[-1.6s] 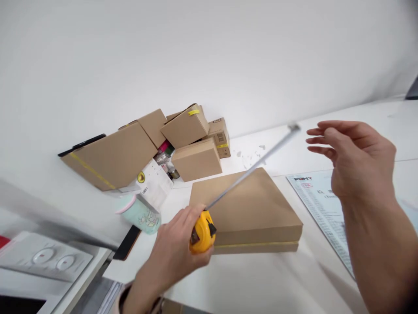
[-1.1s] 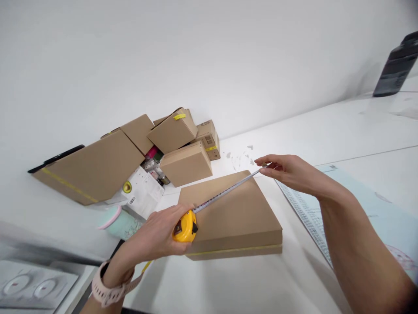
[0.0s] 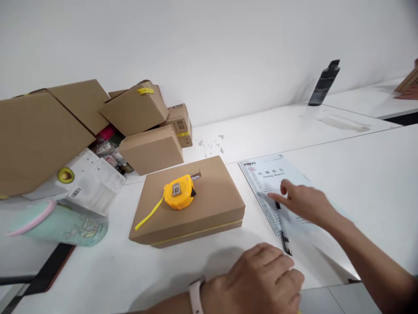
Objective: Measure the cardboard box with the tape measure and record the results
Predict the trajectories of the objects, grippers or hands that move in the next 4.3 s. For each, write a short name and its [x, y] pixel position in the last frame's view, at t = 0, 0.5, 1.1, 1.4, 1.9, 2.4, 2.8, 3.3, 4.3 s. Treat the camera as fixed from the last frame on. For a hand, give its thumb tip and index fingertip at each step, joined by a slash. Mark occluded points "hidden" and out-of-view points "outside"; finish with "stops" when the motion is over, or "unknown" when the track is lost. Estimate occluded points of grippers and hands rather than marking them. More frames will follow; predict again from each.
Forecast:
black and clear pen: [283, 229] [360, 202] [335, 213] [324, 222] [328, 216] stops
left hand: [303, 295]/[301, 285] [327, 290]/[306, 247] [311, 284]/[297, 241] [313, 287]/[298, 242] stops
right hand: [271, 193]/[286, 196] [336, 201]/[326, 195] [291, 208]/[297, 226] [281, 211]/[288, 216] [287, 216]/[295, 227] [286, 219]/[295, 229] [287, 219]/[297, 230] stops

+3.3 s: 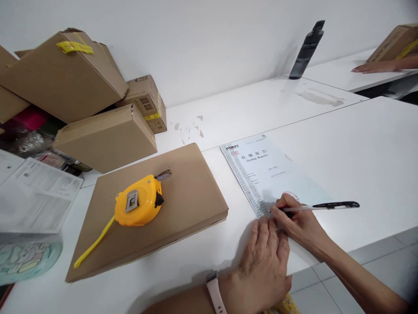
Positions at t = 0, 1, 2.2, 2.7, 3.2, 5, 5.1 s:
yellow tape measure: [138, 201] [138, 201] [138, 201] [138, 201] [138, 201] [175, 273] [188, 304]
left hand: [294, 272]/[283, 229] [294, 273]/[284, 229] [294, 272]/[283, 229] [294, 272]/[283, 229] [294, 273]/[282, 230] outside/[163, 226] outside/[173, 237]
right hand: [271, 206]/[280, 216] [271, 206]/[282, 214] [270, 205]/[283, 215] [270, 204]/[283, 214] [272, 204]/[284, 213] [263, 230]/[251, 214] [255, 248]/[234, 238]

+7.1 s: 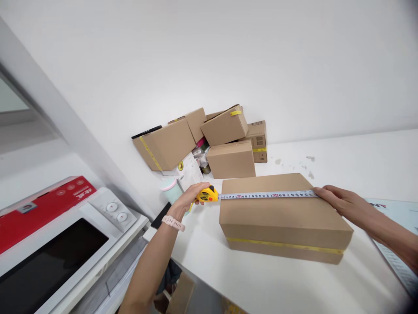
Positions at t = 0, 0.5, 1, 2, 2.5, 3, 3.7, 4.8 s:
yellow tape measure: [208, 194] [209, 195] [213, 192] outside outside [243, 297] [218, 244] [235, 201]
flat cardboard box with yellow tape stripe: [281, 216] [281, 216] [281, 216] [281, 216] [281, 216] [281, 219] [290, 222] [310, 187]
right hand: [313, 185]/[318, 204] [311, 186]/[315, 203] [325, 176]/[330, 191] [272, 173]/[283, 183] [271, 174]/[288, 184] [287, 169]/[283, 178] unknown

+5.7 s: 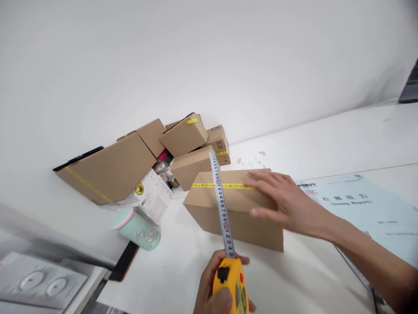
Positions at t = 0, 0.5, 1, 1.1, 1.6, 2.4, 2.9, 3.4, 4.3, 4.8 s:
yellow tape measure: [231, 284] [222, 300] [215, 307] [216, 310] outside outside [285, 304] [302, 259] [295, 259] [295, 259]
black and clear pen: [376, 292] [376, 292] [376, 292] [376, 292] [376, 292] [376, 292] [376, 292] [412, 288] outside outside
flat cardboard box with yellow tape stripe: [238, 208] [237, 208] [226, 196] stops
left hand: [231, 283]/[239, 259] [212, 276]/[233, 287] [208, 267]/[233, 286] [207, 267]/[232, 288] [204, 276]/[230, 286] outside outside/[282, 273] [315, 282]/[313, 249] outside outside
right hand: [250, 205]/[243, 183] [258, 217]/[249, 200] [253, 174]/[237, 170] [251, 176]/[234, 173] [246, 178]/[234, 175] [288, 179]/[288, 167] [373, 244]/[376, 236] unknown

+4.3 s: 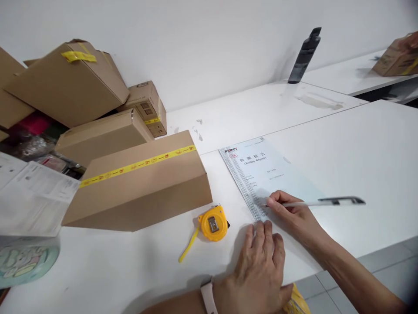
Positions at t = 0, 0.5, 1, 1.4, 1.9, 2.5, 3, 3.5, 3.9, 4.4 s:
black and clear pen: [315, 203] [309, 213] [309, 214] [309, 212] [313, 214] [316, 213] [318, 213] stops
left hand: [303, 284]/[277, 234] [295, 277]/[277, 233] stops
right hand: [266, 199]/[269, 207] [268, 211]/[282, 222] [267, 211]/[280, 222] [268, 212]/[281, 223] [269, 210]/[282, 221] [269, 210]/[282, 221] stops

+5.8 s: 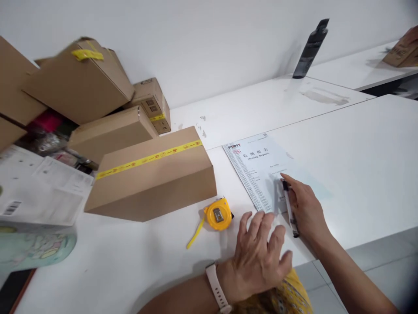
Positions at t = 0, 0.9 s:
yellow tape measure: [218, 215] [226, 222]
black and clear pen: [289, 208] [272, 203]
left hand: [290, 249]/[280, 226] [229, 231]/[224, 210]

